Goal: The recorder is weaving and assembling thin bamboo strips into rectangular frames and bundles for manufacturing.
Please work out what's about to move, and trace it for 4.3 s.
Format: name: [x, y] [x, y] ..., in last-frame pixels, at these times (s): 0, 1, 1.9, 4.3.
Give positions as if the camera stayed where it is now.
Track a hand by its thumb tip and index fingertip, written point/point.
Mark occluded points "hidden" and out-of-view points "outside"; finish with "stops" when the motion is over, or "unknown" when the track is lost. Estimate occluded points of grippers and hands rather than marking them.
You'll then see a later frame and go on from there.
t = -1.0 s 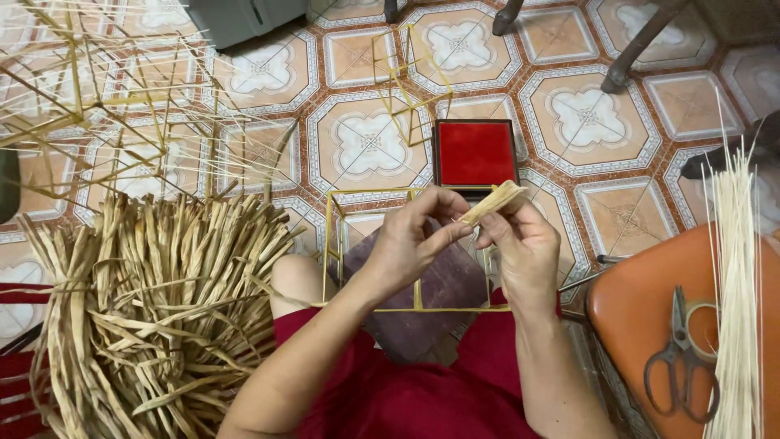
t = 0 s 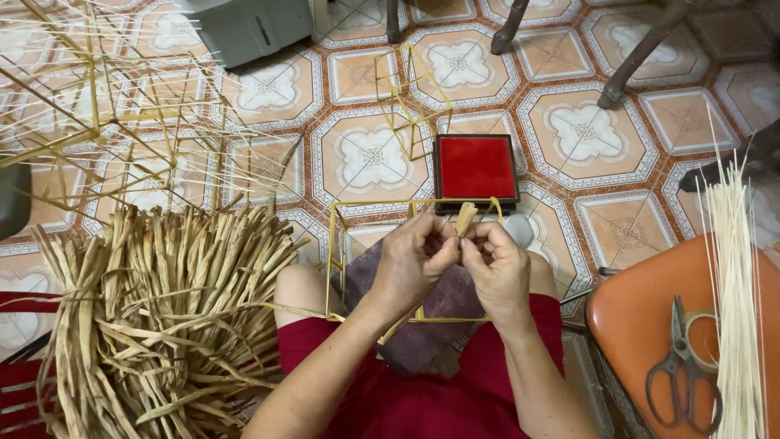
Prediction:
dried flat fiber strip: [448, 250] [441, 285] [436, 306] [447, 283]
left hand: [456, 238]/[446, 241] [442, 240]/[440, 240] [430, 241]/[425, 249] [405, 196]/[416, 203]
right hand: [464, 239]/[463, 237] [453, 242]/[447, 238] [439, 240]/[438, 237] unknown

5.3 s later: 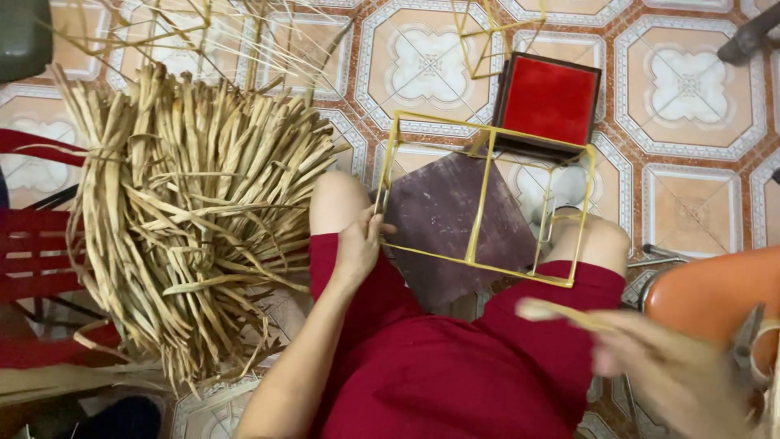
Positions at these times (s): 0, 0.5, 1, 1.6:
dried flat fiber strip: [597, 326] [502, 282] [530, 330] [526, 339]
left hand: [377, 216]/[378, 201] [388, 211]/[400, 212] [372, 225]/[376, 204] [373, 254]/[374, 243]
right hand: [581, 332]/[561, 318] [493, 274]/[488, 277] [423, 251]/[413, 252] [410, 277]/[405, 278]

